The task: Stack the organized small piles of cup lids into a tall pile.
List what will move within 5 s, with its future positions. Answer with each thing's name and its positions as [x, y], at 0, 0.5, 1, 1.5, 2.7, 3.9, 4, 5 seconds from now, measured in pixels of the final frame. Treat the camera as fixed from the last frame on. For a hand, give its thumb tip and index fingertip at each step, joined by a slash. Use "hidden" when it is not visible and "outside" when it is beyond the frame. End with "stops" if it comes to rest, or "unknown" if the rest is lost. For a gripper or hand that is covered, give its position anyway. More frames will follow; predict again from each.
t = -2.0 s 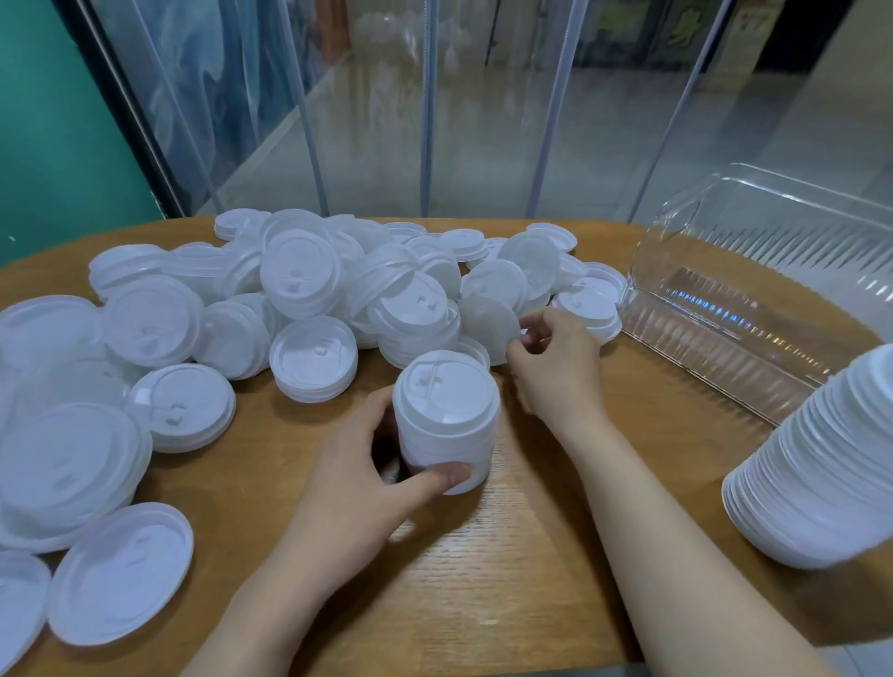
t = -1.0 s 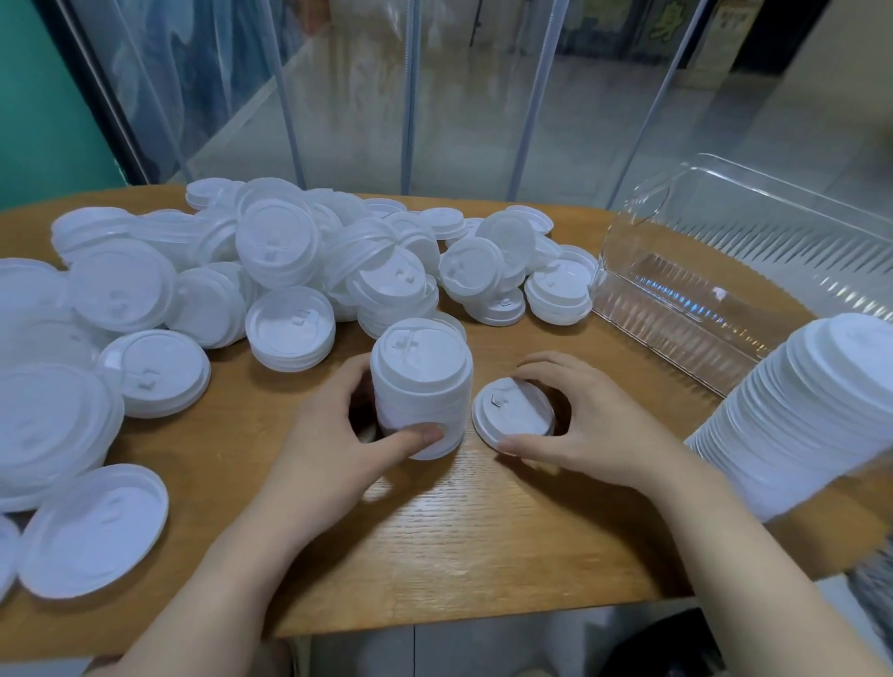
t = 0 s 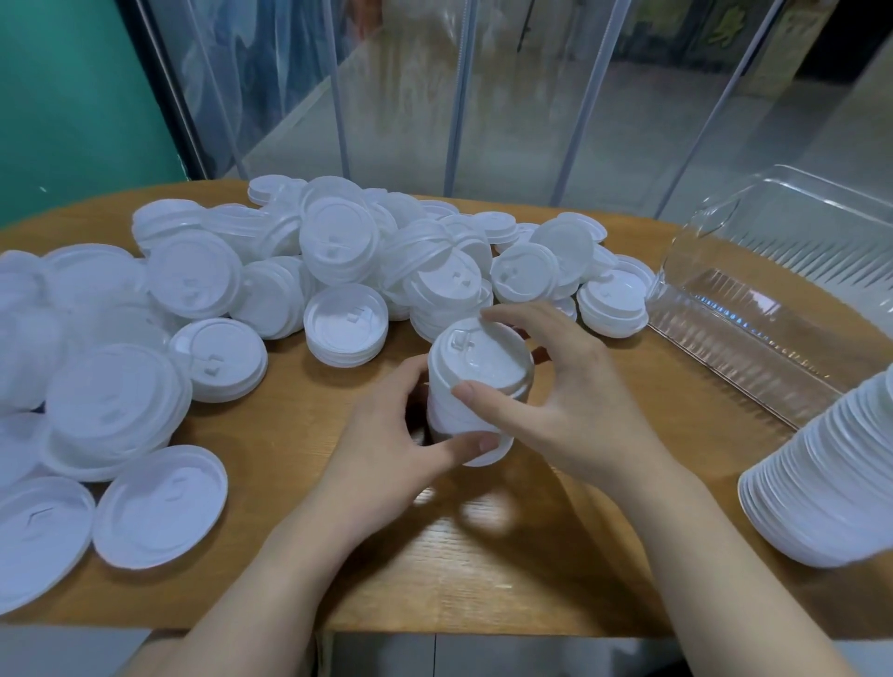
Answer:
growing stack of white cup lids: [467, 413] [476, 399] [476, 394] [476, 394] [476, 394] [471, 408] [470, 409] [478, 393]
small pile of white cup lids: [525, 272] [525, 272] [522, 274] [539, 293] [586, 313] [484, 352] stops
small pile of white cup lids: hidden hidden hidden hidden hidden [548, 383] [548, 383] [578, 333]
right hand: [459, 387]/[478, 316] [498, 362]/[503, 306] [498, 307]/[535, 250] [544, 287]/[554, 265] [565, 345]/[598, 292] [464, 393]/[487, 321] [464, 396]/[485, 320] [554, 365]/[586, 318]

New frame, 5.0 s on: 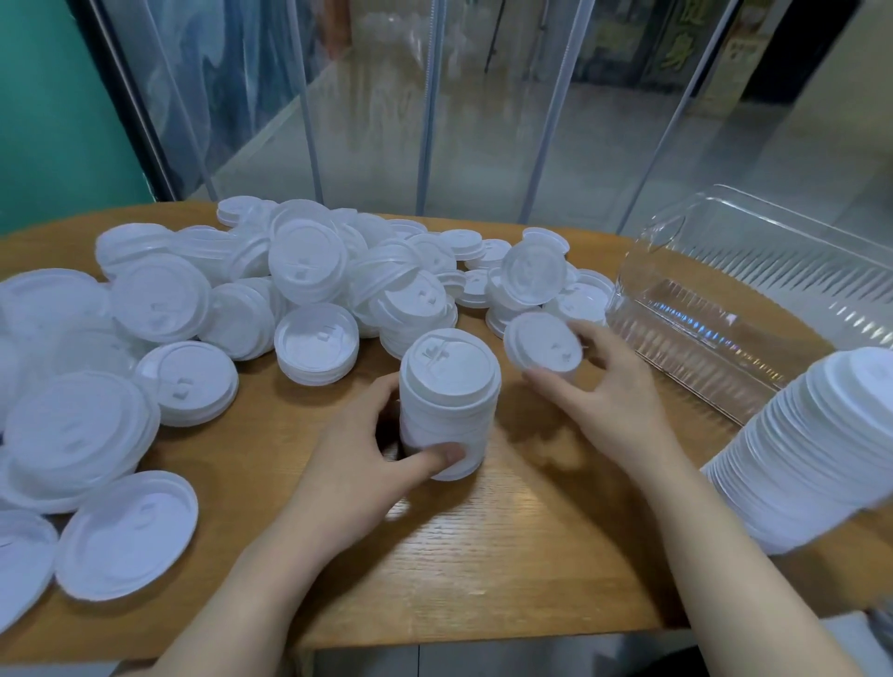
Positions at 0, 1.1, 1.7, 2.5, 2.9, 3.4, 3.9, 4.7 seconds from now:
small pile of white cup lids: [541, 345] [456, 365] [457, 364] [454, 363] [457, 359] [456, 359] hidden hidden
small pile of white cup lids: [533, 272] [533, 272] [533, 272] [550, 315] [535, 389] [554, 331] [465, 349] [461, 356]
left hand: [457, 456]/[433, 374] [460, 458]/[445, 379] stops
right hand: [520, 376]/[549, 330] [442, 417]/[463, 330] [558, 302]/[576, 279] [576, 330]/[565, 312] [564, 420]/[554, 368] [542, 351]/[568, 326] [473, 383]/[485, 331] [522, 318]/[517, 304]

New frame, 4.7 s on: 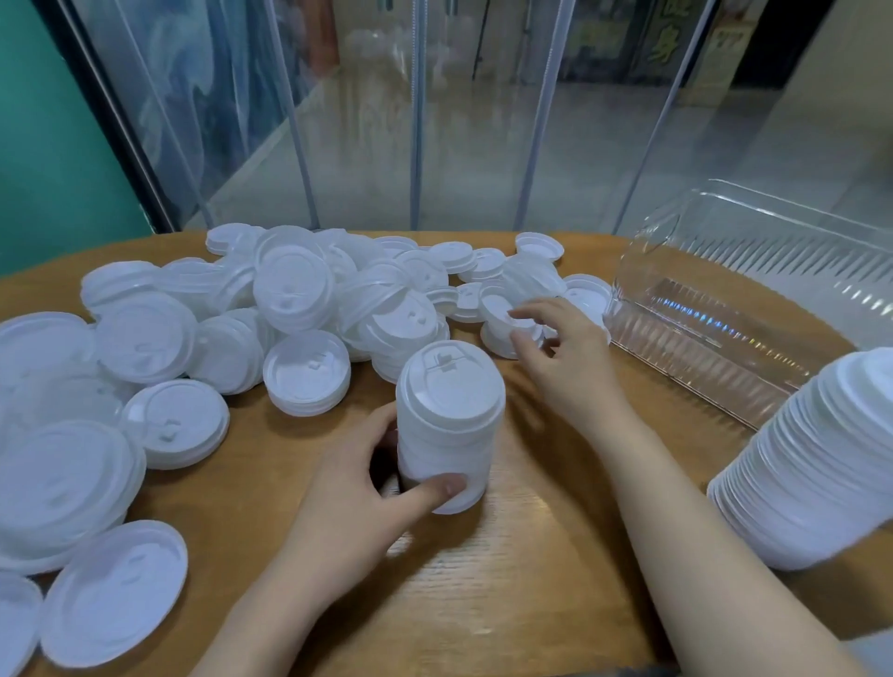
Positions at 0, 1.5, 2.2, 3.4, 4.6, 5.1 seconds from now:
small pile of white cup lids: [507, 311] [535, 389] [458, 372] [451, 379] hidden hidden
small pile of white cup lids: [504, 342] [504, 342] hidden [507, 343] [461, 358] [451, 377]
right hand: [516, 332]/[509, 318] [516, 415]/[541, 372] [454, 423]/[463, 334] [511, 366]/[518, 364] [463, 412]/[474, 316] [451, 439]/[459, 334]

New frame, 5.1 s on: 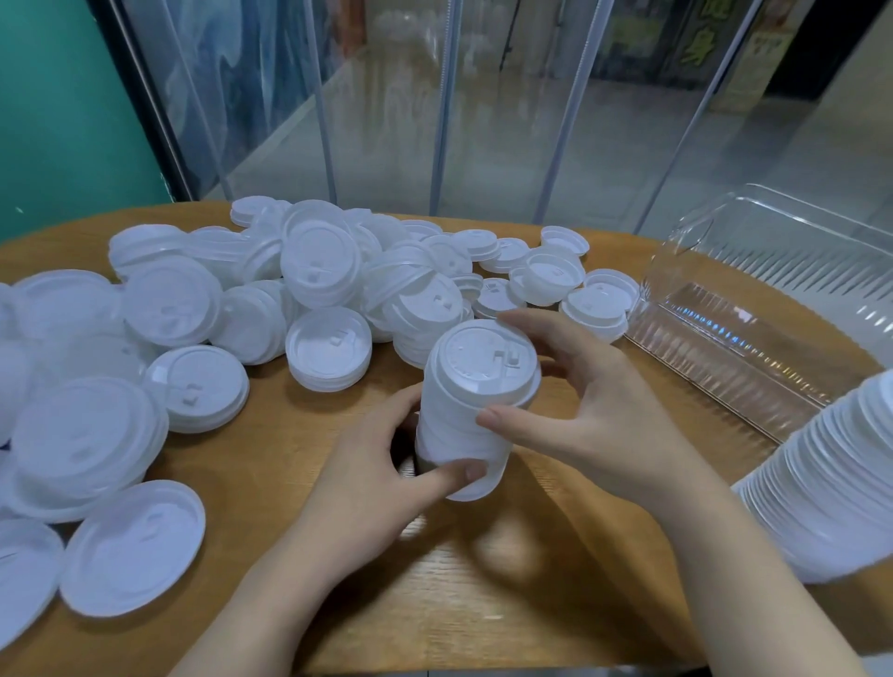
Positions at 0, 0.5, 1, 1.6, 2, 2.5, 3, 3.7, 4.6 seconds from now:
small pile of white cup lids: [596, 310] [599, 310] [594, 313] [582, 314] [564, 348] [548, 357] [564, 303] [484, 356] [483, 358]
small pile of white cup lids: hidden hidden hidden hidden hidden hidden [562, 383] [562, 383] [582, 356]
right hand: [479, 423]/[491, 319] [575, 320]/[591, 299] [573, 338]/[595, 317] [559, 323]/[609, 288] [549, 362]/[587, 327] [517, 368]/[562, 332] [547, 334]/[554, 286] [467, 412]/[478, 318] [569, 379]/[568, 361]

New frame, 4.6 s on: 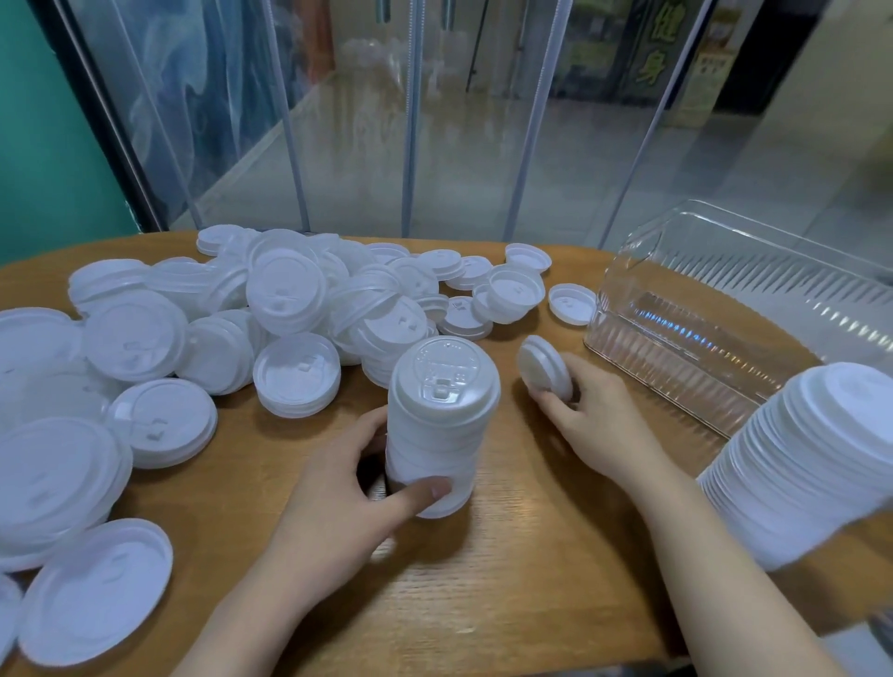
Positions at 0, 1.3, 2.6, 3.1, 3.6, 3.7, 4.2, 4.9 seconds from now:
growing stack of white cup lids: [438, 427] [437, 431] [371, 448] [359, 452] [362, 455] [363, 449] [361, 460] [366, 448]
small pile of white cup lids: [544, 368] [454, 354] [373, 397] [364, 402] [367, 397] hidden hidden hidden
small pile of white cup lids: [393, 322] [393, 322] [393, 323] [406, 309] [388, 339] [373, 362] [360, 388] [373, 396]
left hand: [444, 492]/[425, 414] [443, 491]/[424, 413] [375, 522]/[353, 436] [362, 530]/[341, 437] [364, 522]/[347, 439] stops
right hand: [534, 391]/[531, 374] [436, 405]/[458, 310] [401, 346]/[426, 297] [387, 340]/[417, 289] [371, 387]/[385, 302] [351, 420]/[365, 325] [331, 448]/[351, 341] [385, 349]/[419, 300]

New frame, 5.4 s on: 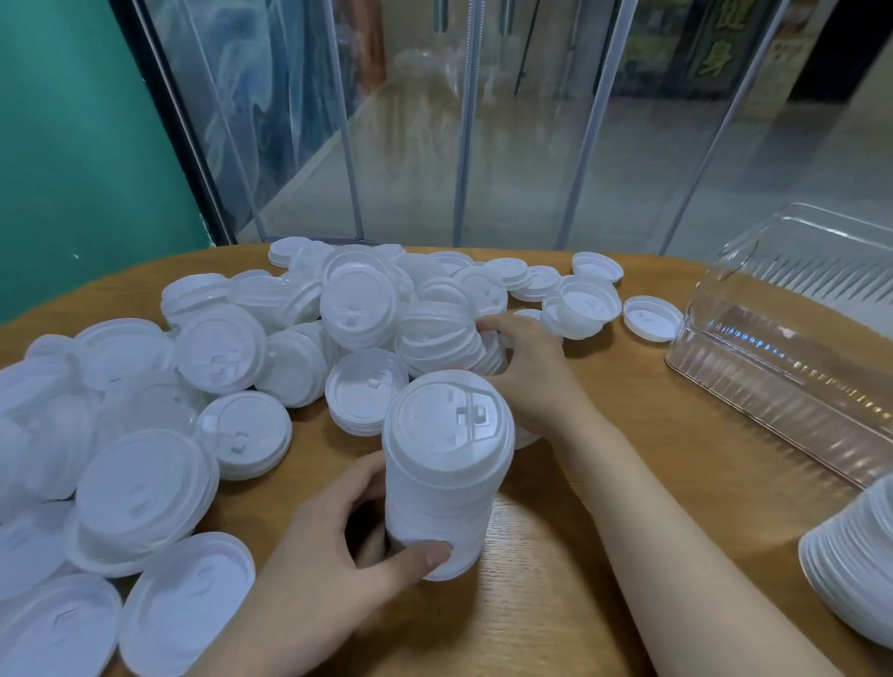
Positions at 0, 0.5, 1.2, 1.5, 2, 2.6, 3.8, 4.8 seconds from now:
small pile of white cup lids: [483, 352] [527, 358] [600, 393] [636, 410] [607, 428] [590, 433] [447, 414] [435, 406]
small pile of white cup lids: hidden hidden [538, 415] [563, 409] [551, 373] [551, 373] hidden [558, 378]
right hand: [439, 371]/[461, 327] [499, 383]/[527, 312] [575, 419]/[613, 346] [603, 440]/[623, 359] [621, 369]/[635, 422] [573, 478]/[585, 402] [430, 495]/[441, 354] [537, 405]/[551, 364]

